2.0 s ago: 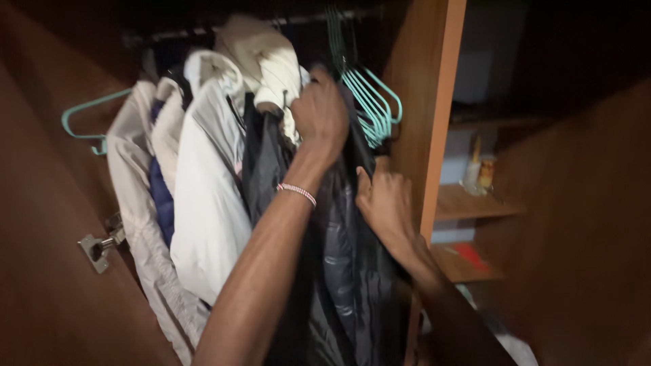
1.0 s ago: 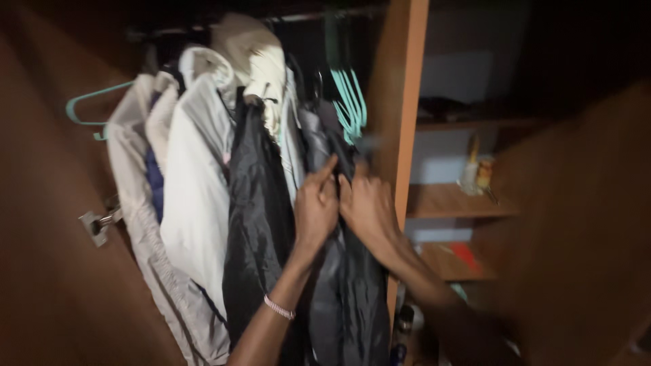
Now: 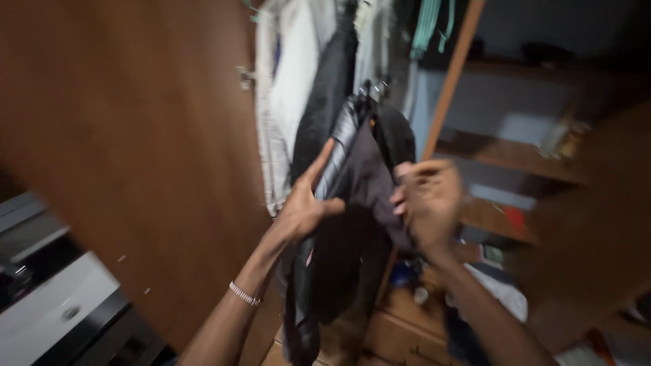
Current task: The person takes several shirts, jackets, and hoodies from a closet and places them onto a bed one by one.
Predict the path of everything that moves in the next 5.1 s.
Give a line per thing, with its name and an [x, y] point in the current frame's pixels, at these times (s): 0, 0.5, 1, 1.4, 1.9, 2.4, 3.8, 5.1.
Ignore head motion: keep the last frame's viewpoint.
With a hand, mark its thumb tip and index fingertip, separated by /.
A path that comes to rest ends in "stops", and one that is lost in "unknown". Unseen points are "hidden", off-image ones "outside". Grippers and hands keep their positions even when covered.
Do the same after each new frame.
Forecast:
black and grey jackets on hangers: [351, 224] outside hidden hidden hidden hidden hidden hidden
left hand: [339, 206]/[332, 138] outside/[124, 323] unknown
right hand: [405, 176]/[412, 169] [268, 282]/[250, 230] unknown

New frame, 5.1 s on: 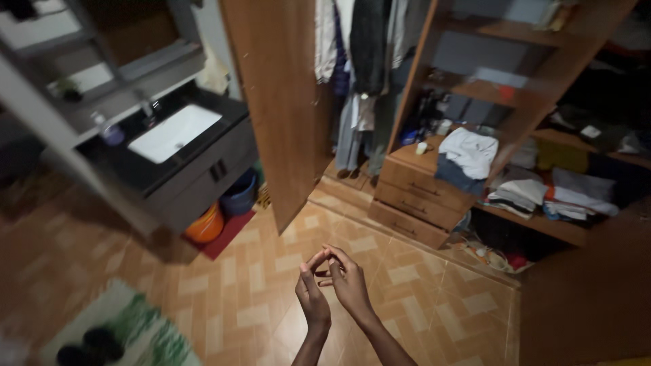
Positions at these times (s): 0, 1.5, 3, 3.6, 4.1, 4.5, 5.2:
light blue denim jacket on blue hanger: [400, 30] [400, 30] outside outside outside outside outside
left hand: [301, 267]/[323, 254] [402, 17]/[411, 19] outside outside outside outside outside
right hand: [332, 260]/[326, 247] [411, 47]/[411, 35] outside outside outside outside outside

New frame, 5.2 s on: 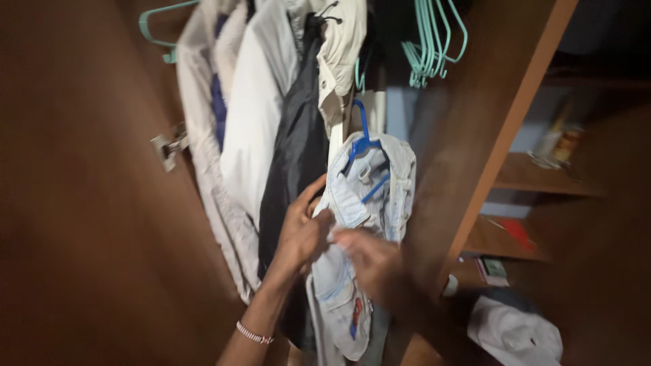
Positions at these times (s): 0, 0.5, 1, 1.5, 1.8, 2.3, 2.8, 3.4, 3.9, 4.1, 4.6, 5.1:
light blue denim jacket on blue hanger: [358, 239] [345, 349] outside hidden hidden hidden hidden hidden hidden hidden hidden hidden
left hand: [330, 215]/[329, 180] outside/[305, 308] outside unknown
right hand: [335, 254]/[336, 235] [413, 251]/[398, 199] outside unknown

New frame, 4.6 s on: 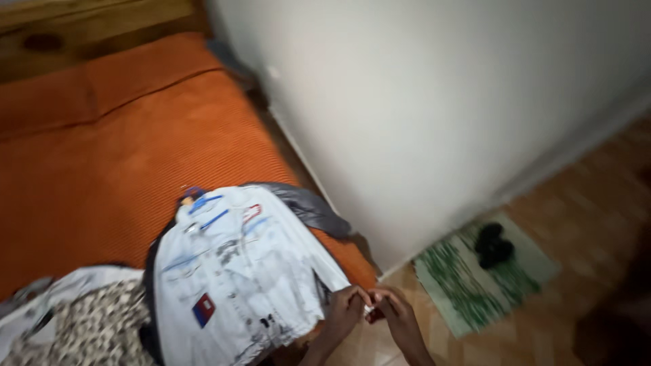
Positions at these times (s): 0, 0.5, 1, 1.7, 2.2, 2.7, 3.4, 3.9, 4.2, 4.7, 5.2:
left hand: [363, 292]/[365, 305] [524, 355]/outside outside outside unknown
right hand: [381, 294]/[370, 294] [538, 365]/[523, 353] outside outside unknown

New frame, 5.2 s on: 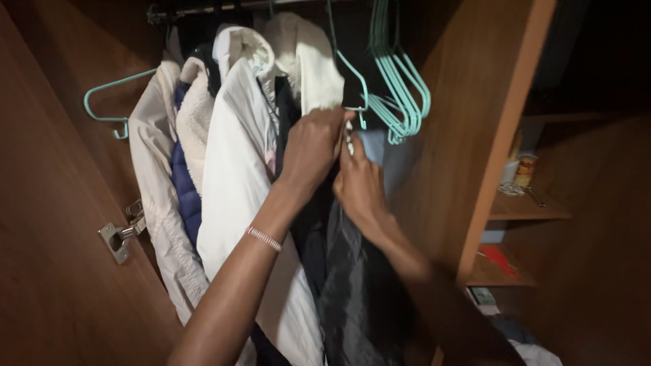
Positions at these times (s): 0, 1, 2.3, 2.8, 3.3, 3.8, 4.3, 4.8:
black jacket with cream hood on wooden hanger: [361, 244] [361, 326] hidden hidden hidden hidden hidden hidden
left hand: [347, 113]/[338, 115] outside unknown
right hand: [349, 170]/[345, 132] outside unknown

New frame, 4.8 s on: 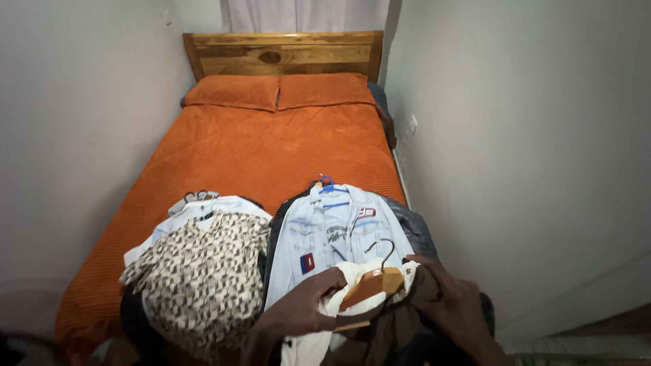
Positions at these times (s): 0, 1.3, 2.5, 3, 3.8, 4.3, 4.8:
black jacket with cream hood on wooden hanger: [376, 320] [335, 259] [335, 259] hidden hidden hidden hidden
left hand: [351, 329]/[349, 295] [347, 277]/[352, 264] outside unknown
right hand: [409, 300]/[411, 255] [354, 272]/[353, 261] outside unknown

